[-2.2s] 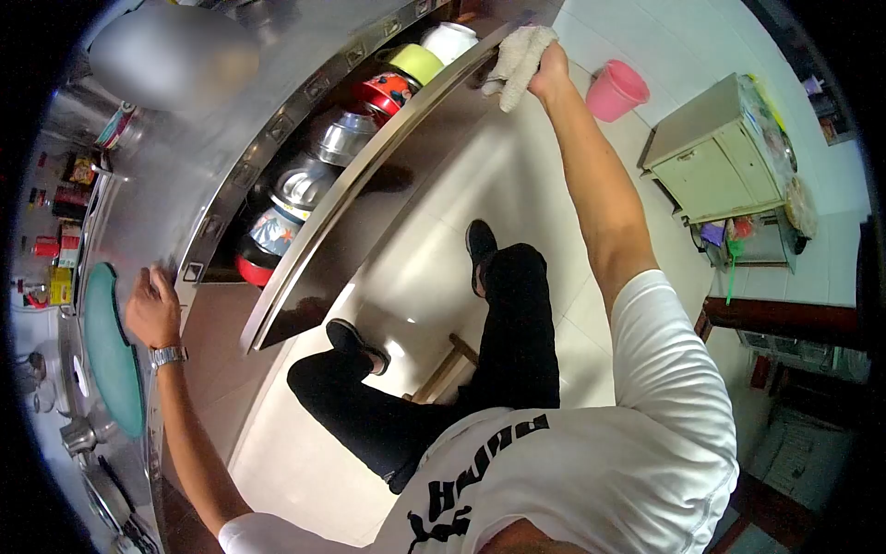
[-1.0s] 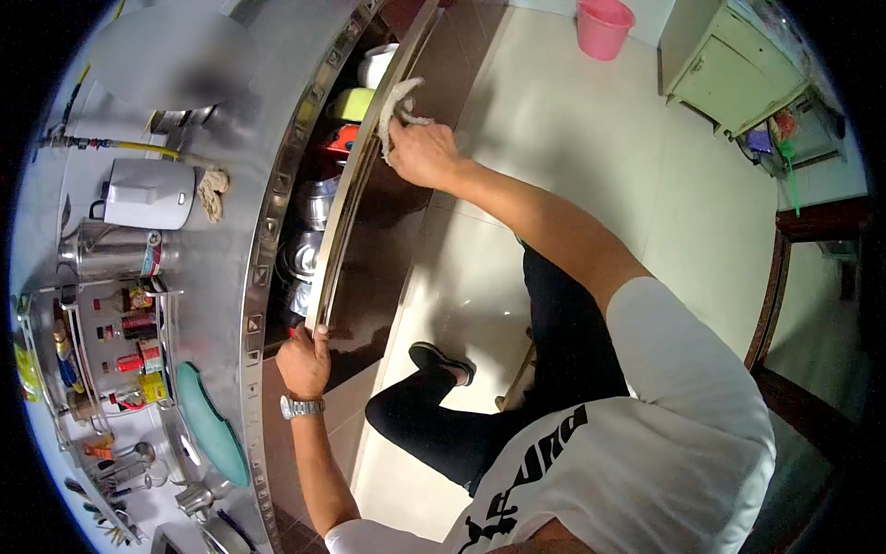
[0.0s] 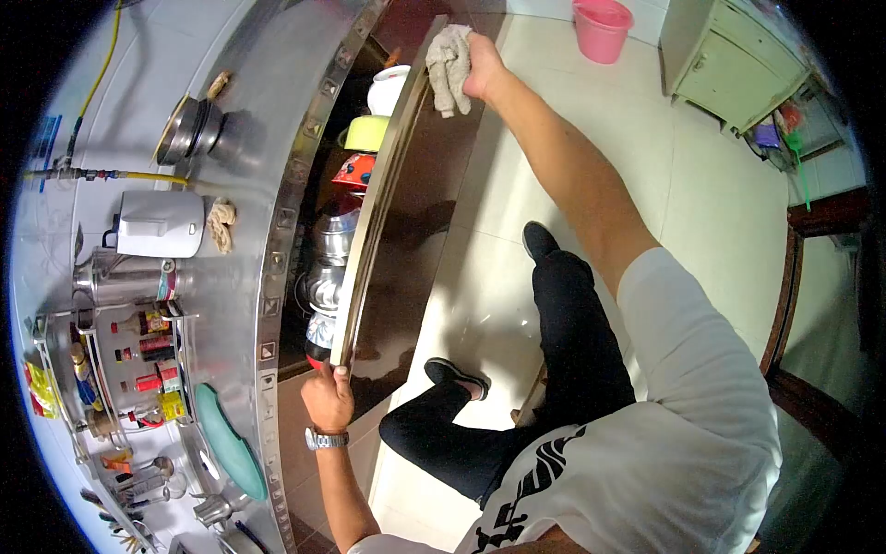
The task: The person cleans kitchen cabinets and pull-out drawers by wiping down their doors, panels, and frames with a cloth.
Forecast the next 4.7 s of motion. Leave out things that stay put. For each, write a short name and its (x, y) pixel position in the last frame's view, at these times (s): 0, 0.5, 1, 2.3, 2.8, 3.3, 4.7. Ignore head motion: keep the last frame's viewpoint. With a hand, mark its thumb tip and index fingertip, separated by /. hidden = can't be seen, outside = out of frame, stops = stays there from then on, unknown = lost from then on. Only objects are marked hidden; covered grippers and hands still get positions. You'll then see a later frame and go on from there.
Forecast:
off-white cleaning cloth with red marks: (448, 66) (401, 214) (445, 77) (370, 366) (419, 180) (381, 317) (374, 321)
brown-fronted pull-out drawer of bowls: (370, 215) (373, 216) (370, 218) (365, 253) (361, 257) (361, 263) (361, 293)
left hand: (342, 366)/(330, 363) (341, 364)/(335, 371) (340, 366)/(335, 371) (330, 367)/(336, 374) (328, 366)/(336, 378) (294, 366)/(322, 379) (325, 414)/(330, 398)
right hand: (459, 32)/(440, 35) (393, 175)/(382, 175) (444, 46)/(430, 56) (355, 329)/(346, 325) (400, 160)/(395, 150) (367, 279)/(347, 266) (367, 309)/(356, 301)

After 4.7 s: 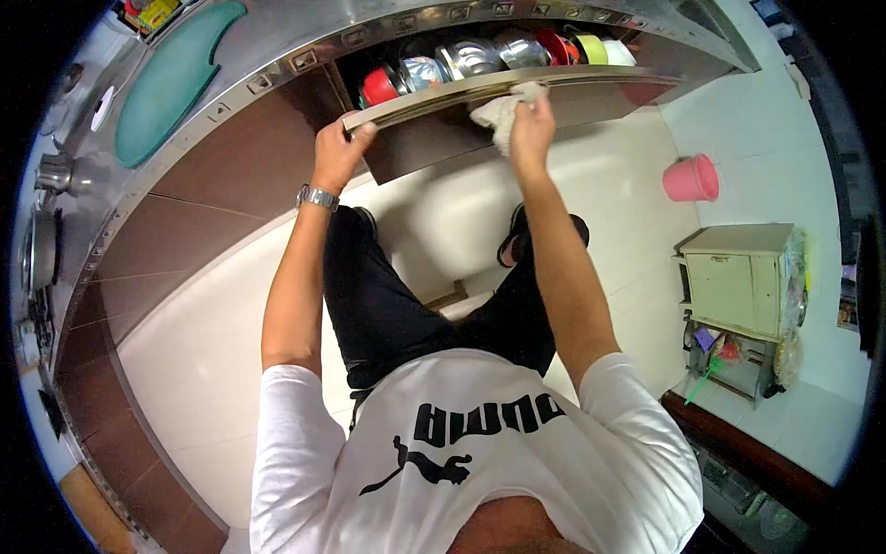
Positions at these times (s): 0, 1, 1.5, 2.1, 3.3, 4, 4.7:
off-white cleaning cloth with red marks: (503, 116) (465, 141) (452, 133) (437, 138) (379, 163) (401, 88) (405, 119)
left hand: (367, 120)/(364, 120) (387, 150)/(371, 146) (383, 155)/(371, 151) (380, 155)/(368, 150) (372, 161)/(371, 150) (379, 168)/(370, 163) (358, 184)/(346, 182)
right hand: (516, 105)/(513, 93) (479, 131)/(488, 104) (480, 103)/(458, 93) (459, 110)/(447, 103) (403, 132)/(385, 127) (425, 98)/(409, 75) (427, 135)/(412, 107)

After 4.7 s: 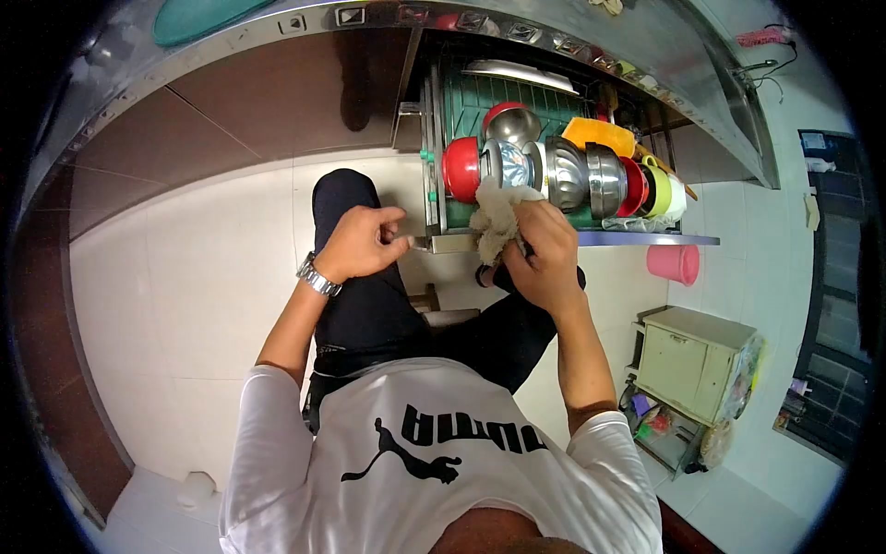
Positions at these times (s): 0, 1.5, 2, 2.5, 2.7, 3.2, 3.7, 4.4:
off-white cleaning cloth with red marks: (498, 216) (415, 61) (418, 72) (422, 86) (425, 134) (418, 167) (417, 93) (421, 101)
left hand: (411, 245)/(394, 235) (442, 209)/(416, 235) (444, 210)/(415, 236) (447, 211)/(421, 233) (433, 195)/(420, 218) (395, 156)/(413, 166) (413, 77)/(415, 94) (432, 102)/(423, 119)
right hand: (513, 241)/(514, 211) (444, 56)/(445, 35) (437, 22)/(444, 16) (459, 94)/(448, 82) (464, 131)/(447, 119) (462, 182)/(440, 140) (611, 300)/(612, 290) (577, 283)/(578, 279)

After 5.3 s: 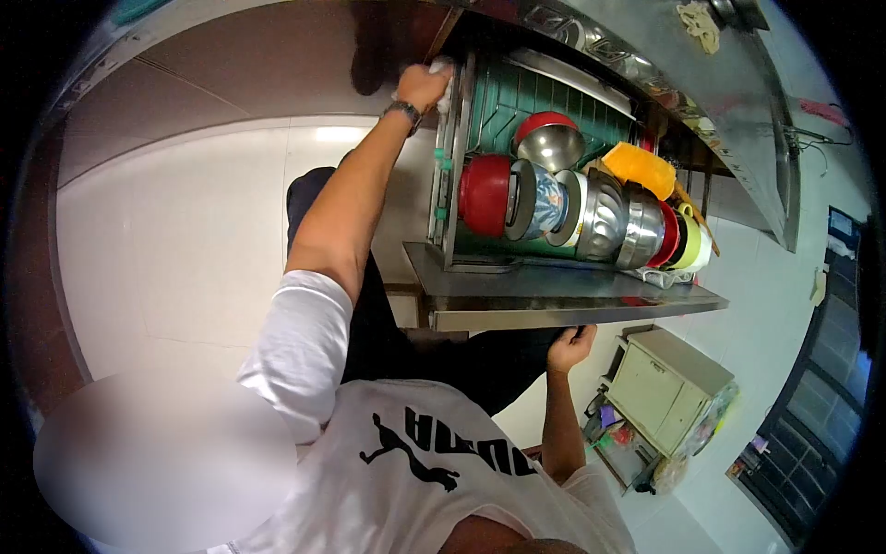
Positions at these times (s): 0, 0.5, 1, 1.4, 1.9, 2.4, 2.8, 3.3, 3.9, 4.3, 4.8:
off-white cleaning cloth with red marks: (443, 76) (437, 110) (438, 110) (443, 83) (436, 126) (427, 176) (434, 154) (433, 159) (419, 237) (420, 233) (431, 186)
left hand: (451, 68)/(438, 88) (449, 101)/(431, 110) (448, 119)/(427, 125) (446, 74)/(432, 83) (437, 108)/(435, 129) (413, 157)/(416, 165) (444, 159)/(433, 157) (441, 161)/(422, 169) (434, 227)/(410, 228) (438, 217)/(417, 220) (424, 167)/(430, 183)
right hand: (577, 324)/(581, 316) (573, 312)/(575, 308) (574, 315)/(583, 305) (574, 321)/(581, 313) (574, 354)/(597, 330) (551, 330)/(569, 293) stops

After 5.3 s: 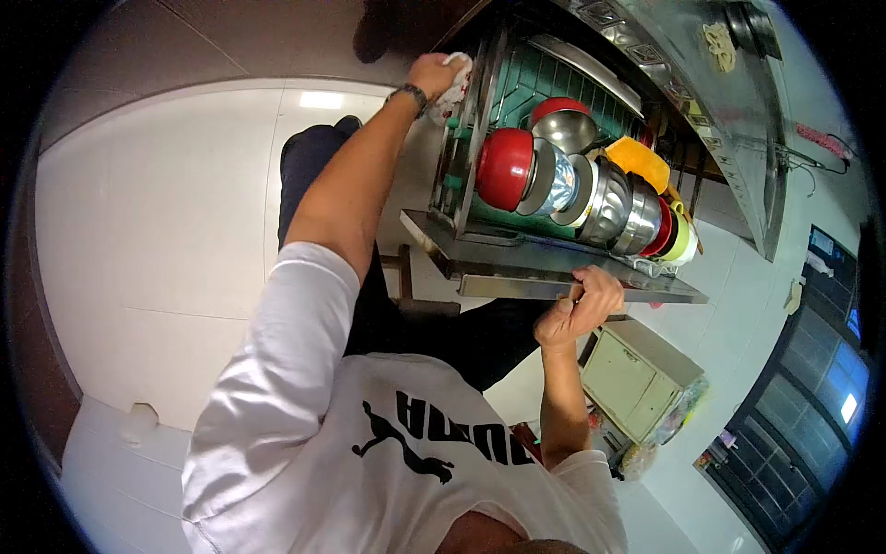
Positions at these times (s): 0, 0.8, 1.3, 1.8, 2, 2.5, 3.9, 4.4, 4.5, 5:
off-white cleaning cloth with red marks: (453, 86) (419, 175) (422, 201) (433, 201) (437, 193) (409, 196) (417, 229) (398, 211) (397, 210) (406, 192)
left hand: (463, 63)/(458, 74) (419, 150)/(410, 172) (434, 196)/(413, 201) (451, 204)/(428, 207) (453, 205)/(418, 197) (414, 202)/(400, 197) (447, 220)/(427, 224) (420, 204)/(399, 205) stops

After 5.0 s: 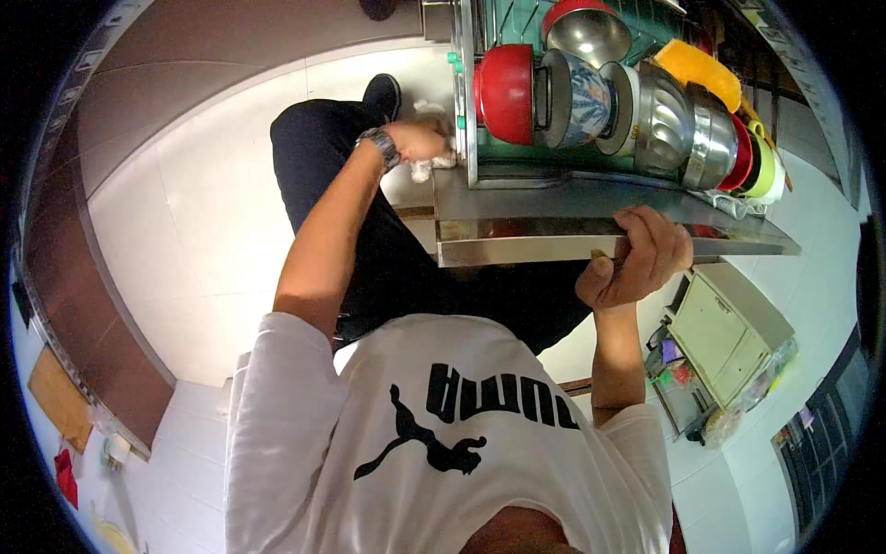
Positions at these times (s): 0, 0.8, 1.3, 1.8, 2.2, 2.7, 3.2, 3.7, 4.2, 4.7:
off-white cleaning cloth with red marks: (432, 141) (469, 181) (478, 167) (554, 188) (643, 289) (612, 275) (753, 263) (759, 252) (796, 248) (787, 248)
brown-fronted pull-out drawer of bowls: (620, 136) (620, 142) (622, 141) (625, 139) (625, 139) (626, 130) (630, 127) (636, 126) (647, 124) (649, 127)
left hand: (445, 150)/(431, 155) (482, 192)/(468, 182) (476, 192)/(461, 170) (560, 243)/(505, 209) (570, 362)/(552, 249) (452, 251)/(441, 225) (468, 259)/(444, 228) (482, 264)/(449, 230) (495, 276)/(444, 223) (494, 270)/(443, 233)
right hand: (609, 259)/(626, 216) (605, 256)/(622, 218) (608, 254)/(626, 221) (676, 299)/(715, 259) (622, 341)/(651, 306) (603, 310)/(615, 288) (724, 283)/(749, 270) (737, 275)/(763, 260) (787, 264)/(803, 256) (797, 254)/(801, 247)

